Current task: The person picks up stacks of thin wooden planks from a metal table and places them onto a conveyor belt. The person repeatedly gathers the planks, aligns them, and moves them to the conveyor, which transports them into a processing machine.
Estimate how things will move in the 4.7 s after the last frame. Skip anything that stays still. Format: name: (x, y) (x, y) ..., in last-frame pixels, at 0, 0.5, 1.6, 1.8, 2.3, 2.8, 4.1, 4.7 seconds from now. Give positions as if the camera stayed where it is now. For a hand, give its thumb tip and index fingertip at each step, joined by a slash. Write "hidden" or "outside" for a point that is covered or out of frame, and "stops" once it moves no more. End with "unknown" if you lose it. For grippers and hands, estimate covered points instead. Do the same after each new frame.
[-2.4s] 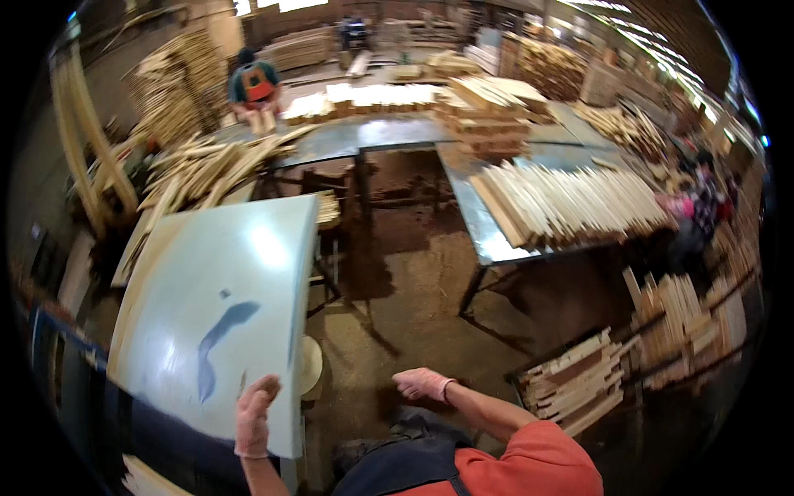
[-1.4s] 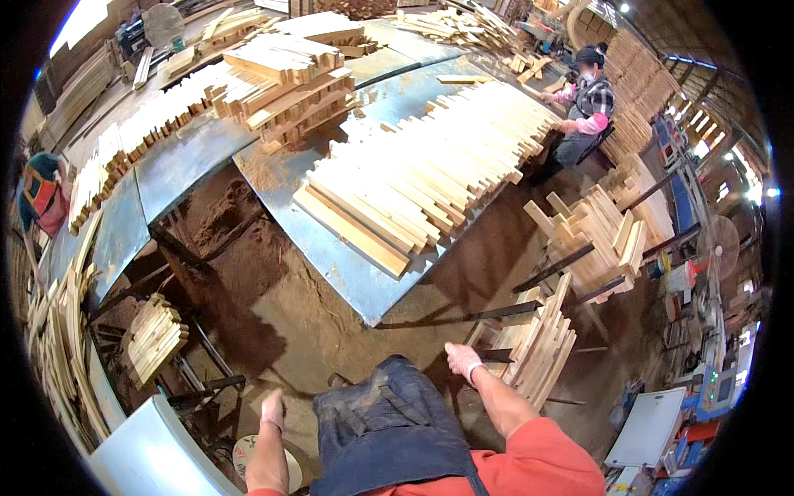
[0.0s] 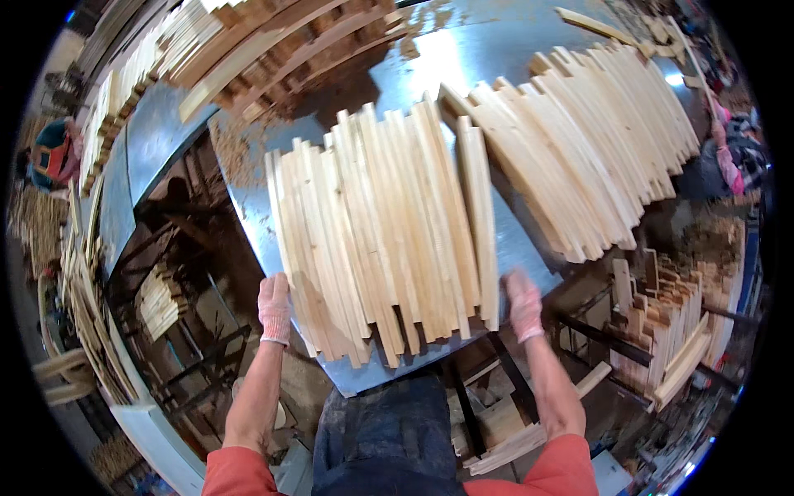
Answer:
bundle of pale wooden planks: (378, 229) (364, 246) (207, 476) outside outside outside outside outside
left hand: (283, 279)/(283, 277) (286, 270)/(271, 261) outside/(218, 484) outside outside outside outside outside
right hand: (511, 281)/(516, 269) (467, 218)/(464, 207) (221, 422)/(225, 419) (186, 444)/(191, 443) (194, 472)/(194, 469) (183, 469)/(186, 469) outside outside

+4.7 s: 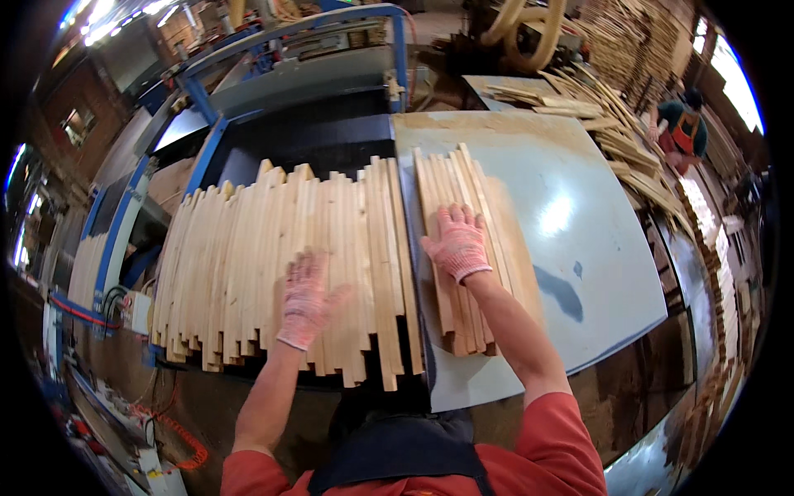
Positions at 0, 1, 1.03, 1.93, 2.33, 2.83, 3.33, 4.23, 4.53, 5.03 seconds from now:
bundle of pale wooden planks: (347, 267) (362, 254) (361, 250) (335, 128) (335, 128) (335, 128) (335, 128) hidden hidden hidden
small bunch of wooden planks: (462, 248) (469, 248) (469, 248) (469, 248) (469, 248) (469, 248) (472, 254) (532, 262) hidden hidden
left hand: (342, 289)/(313, 252) (146, 320)/(128, 310) (146, 320)/(131, 310) (328, 417)/(327, 423) (355, 389)/(351, 393) (443, 438)/(458, 435) (454, 290)/(426, 258) (554, 273)/(552, 244) (654, 334)/(653, 325) (664, 352)/(658, 349)
right hand: (425, 240)/(442, 208) (409, 234)/(424, 223) (410, 236)/(426, 224) (431, 422)/(436, 412) (462, 470)/(459, 476) (540, 405)/(555, 390) (529, 318)/(541, 300) (592, 349)/(593, 332) (640, 397)/(636, 389) (649, 411)/(644, 408)

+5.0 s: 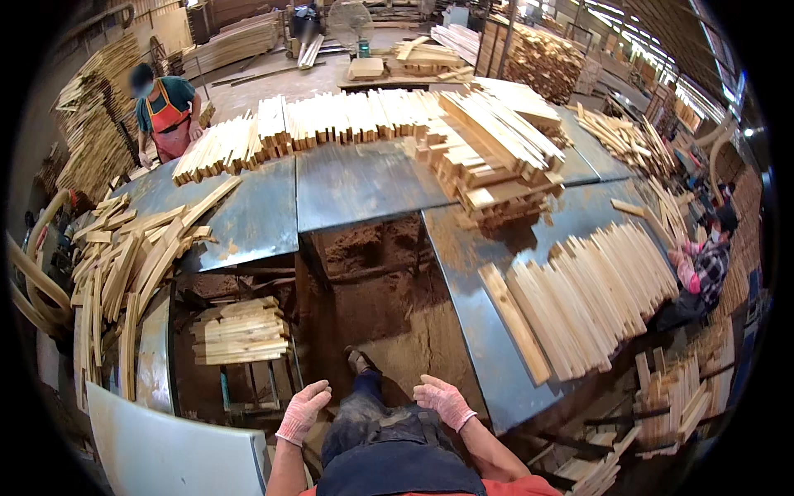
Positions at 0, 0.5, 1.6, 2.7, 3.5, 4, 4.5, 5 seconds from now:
bundle of pale wooden planks: (345, 115) (345, 115) (350, 111) (356, 129) (355, 165) (358, 179) (360, 191) (354, 201)
left hand: (326, 393)/(326, 381) (322, 253)/(322, 253) (329, 143)/(313, 145) (321, 169)/(312, 170) (310, 220)/(303, 220) (316, 182)/(307, 182) (316, 195)/(311, 206) (318, 205)/(318, 212)
right hand: (427, 386)/(422, 377) (384, 261)/(390, 259) (391, 139)/(401, 130) (400, 167)/(407, 159) (413, 198)/(422, 193) (408, 178)/(413, 175) (412, 216)/(420, 214) (422, 229)/(419, 236)

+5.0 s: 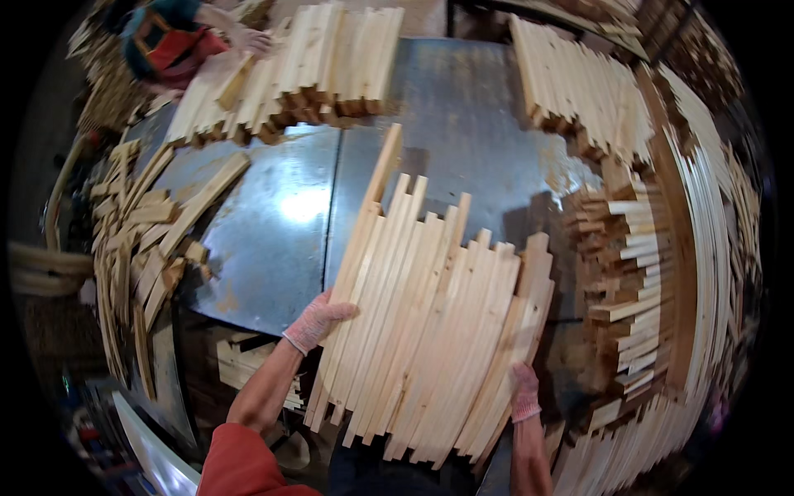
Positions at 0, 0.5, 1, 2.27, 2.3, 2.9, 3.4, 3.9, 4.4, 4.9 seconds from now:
bundle of pale wooden planks: (422, 329) (325, 366) outside outside outside outside outside outside outside outside
left hand: (354, 309)/(359, 289) (244, 421)/(234, 384) outside outside outside outside outside outside unknown
right hand: (515, 365)/(507, 353) (479, 351)/(494, 351) outside/(265, 481) (177, 489)/(179, 483) (176, 489)/(179, 483) (170, 495)/(175, 492) outside/(182, 491) outside unknown

